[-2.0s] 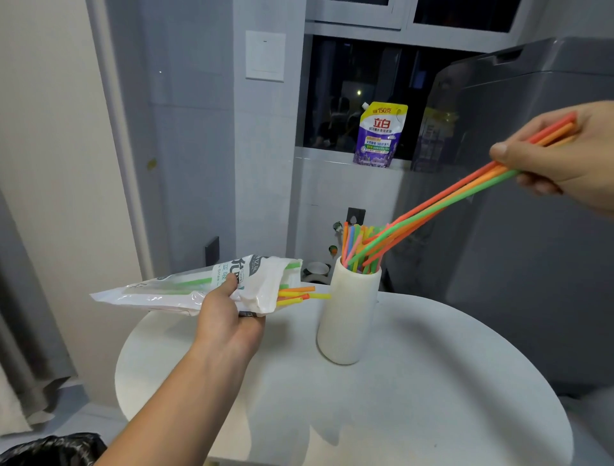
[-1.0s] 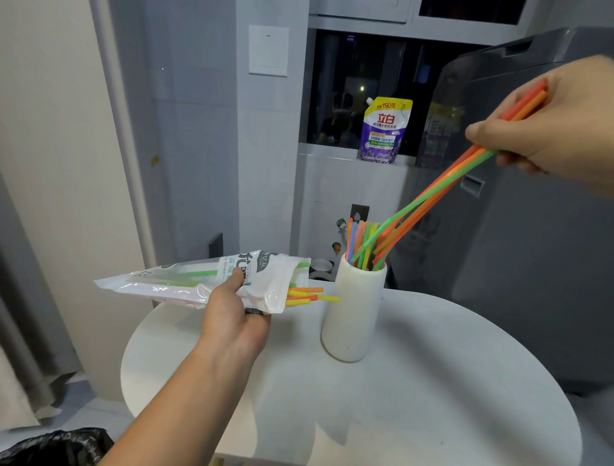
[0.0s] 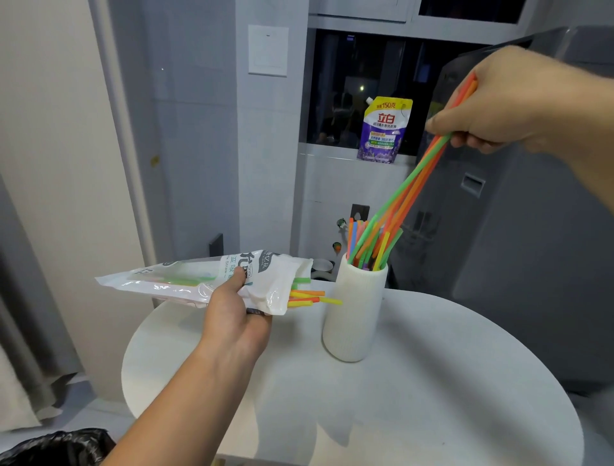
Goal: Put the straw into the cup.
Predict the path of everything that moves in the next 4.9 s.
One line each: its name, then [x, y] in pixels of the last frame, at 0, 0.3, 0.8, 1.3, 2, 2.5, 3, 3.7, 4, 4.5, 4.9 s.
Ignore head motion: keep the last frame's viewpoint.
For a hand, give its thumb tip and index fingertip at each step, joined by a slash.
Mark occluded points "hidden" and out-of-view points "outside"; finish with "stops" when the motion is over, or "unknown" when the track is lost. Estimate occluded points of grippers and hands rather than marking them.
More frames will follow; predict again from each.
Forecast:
white plastic straw package: [212, 282] [216, 282] [215, 282] [215, 281] [215, 281] [215, 281] [215, 280] [216, 278] [214, 268] [196, 271] [206, 277]
bunch of orange and green straws: [419, 175] [420, 174] [420, 175] [412, 182] [412, 180] [386, 222] [374, 245] hidden hidden hidden hidden
bunch of yellow and orange straws: [300, 299] [302, 298] [302, 299] [302, 299] [302, 299] [302, 300] [303, 300] [303, 299] [315, 302] [310, 296] [306, 291]
bunch of pink and green straws: [192, 282] [191, 283] [191, 282] [191, 281] [190, 280] [192, 280] [191, 280] [190, 277] [194, 263] [182, 265] [190, 274]
left hand: [252, 267]/[257, 261] [252, 267]/[257, 262] [252, 267]/[256, 262] [254, 266]/[257, 261] [253, 266]/[255, 262] [254, 266]/[257, 261] [253, 264]/[255, 259] [253, 261]/[258, 256] [260, 256]/[266, 247] [248, 255]/[246, 246] [254, 264]/[257, 256]
right hand: [424, 122]/[443, 126] [426, 121]/[446, 126] [427, 120]/[447, 124] [418, 128]/[436, 132] [416, 126]/[438, 127] [379, 172]/[399, 175] [361, 184]/[373, 148] [367, 204]/[370, 199] [328, 274]/[320, 305] [348, 277]/[341, 294] [347, 278]/[344, 292]

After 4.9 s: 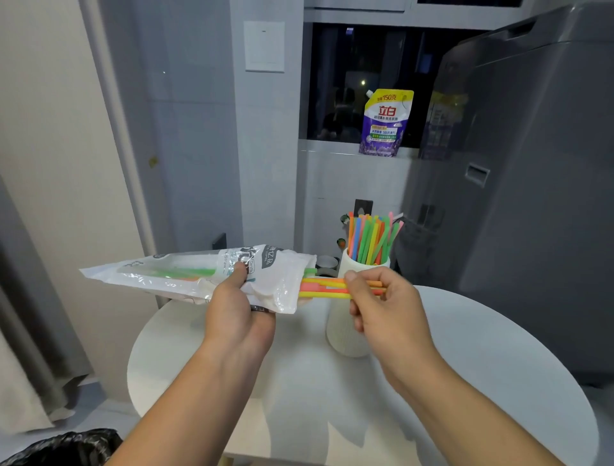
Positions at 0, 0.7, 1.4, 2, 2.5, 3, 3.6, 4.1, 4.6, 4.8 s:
white plastic straw package: [206, 276] [201, 287] [201, 285] [204, 281] stops
bunch of yellow and orange straws: [307, 287] [420, 200] [459, 117] [456, 141] [450, 143] [451, 153] [417, 163] [394, 186] [395, 180] [387, 205]
bunch of pink and green straws: [190, 273] [180, 290] [179, 288] [180, 285] stops
left hand: [254, 261]/[257, 253] [237, 264]/[241, 261] [241, 264]/[244, 259] [244, 264]/[248, 260] [244, 264]/[247, 261] [245, 264]/[249, 260] [247, 262]/[250, 258] stops
right hand: [348, 272]/[346, 287] [478, 134]/[479, 153] [565, 26]/[550, 60] [509, 69]/[525, 83] [493, 75]/[508, 90] [489, 88]/[513, 102] [434, 89]/[456, 100] [397, 131]/[417, 137] [396, 126]/[414, 131] [391, 149]/[406, 155]

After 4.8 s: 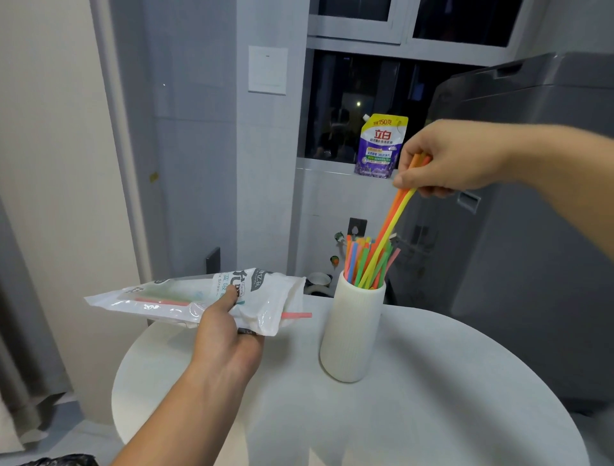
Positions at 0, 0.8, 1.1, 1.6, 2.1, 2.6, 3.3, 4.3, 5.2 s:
white plastic straw package: [203, 299] [207, 299] [207, 299] [208, 298] [209, 297] [218, 251] [264, 219] [180, 234] [182, 289]
bunch of yellow and orange straws: [386, 233] [373, 270] [372, 268] [371, 268] [371, 268] hidden hidden hidden hidden
bunch of pink and green straws: [178, 301] [180, 299] [181, 299] [181, 299] [180, 298] [203, 246] [270, 257] [325, 318] [427, 246]
left hand: [244, 283]/[251, 278] [247, 283]/[253, 277] [248, 282]/[253, 277] [248, 281]/[253, 276] [247, 281]/[254, 275] [271, 261]/[273, 250] [323, 280]/[320, 267] [248, 252]/[243, 240] [233, 268]/[236, 258]
right hand: [389, 178]/[404, 185] [361, 236]/[374, 239] [353, 223]/[375, 246] [365, 215]/[377, 237] [354, 231]/[353, 220] [365, 298]/[320, 316] [355, 324]/[316, 314] [352, 313]/[350, 322] [477, 194]/[476, 215]

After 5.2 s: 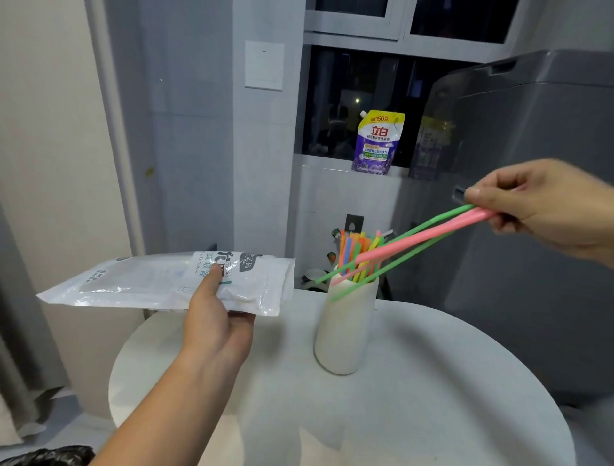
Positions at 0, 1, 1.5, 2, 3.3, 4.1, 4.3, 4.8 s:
white plastic straw package: [178, 282] [178, 280] [181, 279] [185, 279] [190, 277] stops
bunch of pink and green straws: [417, 240] [441, 149] [434, 160] [407, 186] [385, 194] [393, 205] [390, 197] [389, 199]
left hand: [228, 262]/[231, 252] [228, 259]/[229, 251] [231, 262]/[234, 251] [234, 262]/[236, 252] [239, 264]/[242, 254] stops
right hand: [465, 189]/[465, 209] [464, 89]/[473, 98] [453, 81]/[458, 89] [414, 128]/[433, 139] [381, 140]/[399, 143] [387, 152]/[404, 154] [382, 140]/[399, 142] [387, 154]/[401, 147]

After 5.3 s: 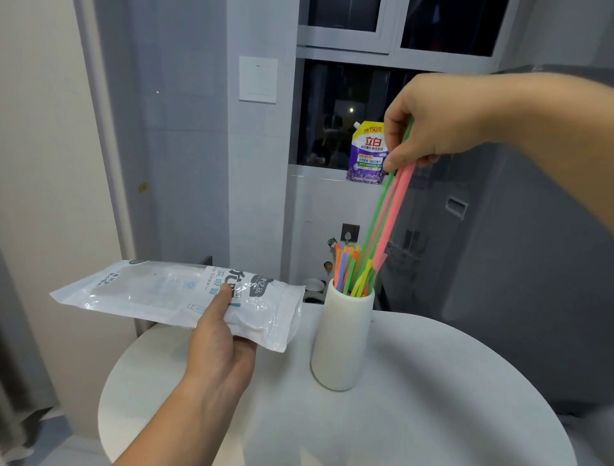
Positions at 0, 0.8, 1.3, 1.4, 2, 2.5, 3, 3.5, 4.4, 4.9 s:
white plastic straw package: [186, 297] [189, 297] [199, 299] [199, 299] [198, 298] [198, 298] [201, 298] stops
bunch of pink and green straws: [389, 211] [398, 195] [397, 201] [392, 210] [390, 207] [382, 223] [375, 236] [377, 240] [374, 243] [370, 251]
left hand: [235, 282]/[239, 272] [238, 282]/[241, 271] [245, 285]/[249, 277] stops
right hand: [379, 168]/[394, 160] [395, 144]/[410, 142] [394, 148]/[408, 146] [387, 158]/[400, 157] [386, 156]/[395, 153] [374, 178]/[383, 178] [367, 193]/[379, 193] [365, 194]/[375, 190] [361, 200]/[372, 193] [360, 210]/[370, 202]

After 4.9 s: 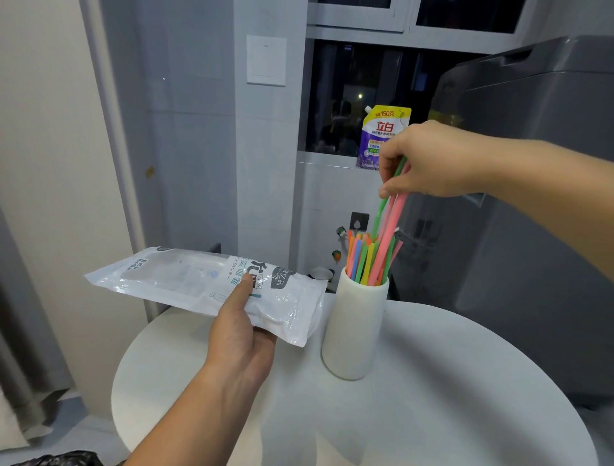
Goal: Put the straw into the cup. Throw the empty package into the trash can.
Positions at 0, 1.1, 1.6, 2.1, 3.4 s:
white plastic straw package: [213, 286] [216, 288] [223, 280] [94, 387] outside
bunch of pink and green straws: [384, 238] hidden [383, 257] stops
left hand: [259, 274]/[261, 264] [258, 274]/[263, 265] [272, 278]/[279, 271] [135, 376]/[152, 358] [118, 435]/[108, 461]
right hand: [376, 194]/[387, 186] [336, 251]/[343, 207] [350, 272]/[361, 288] [224, 388]/[215, 390] outside

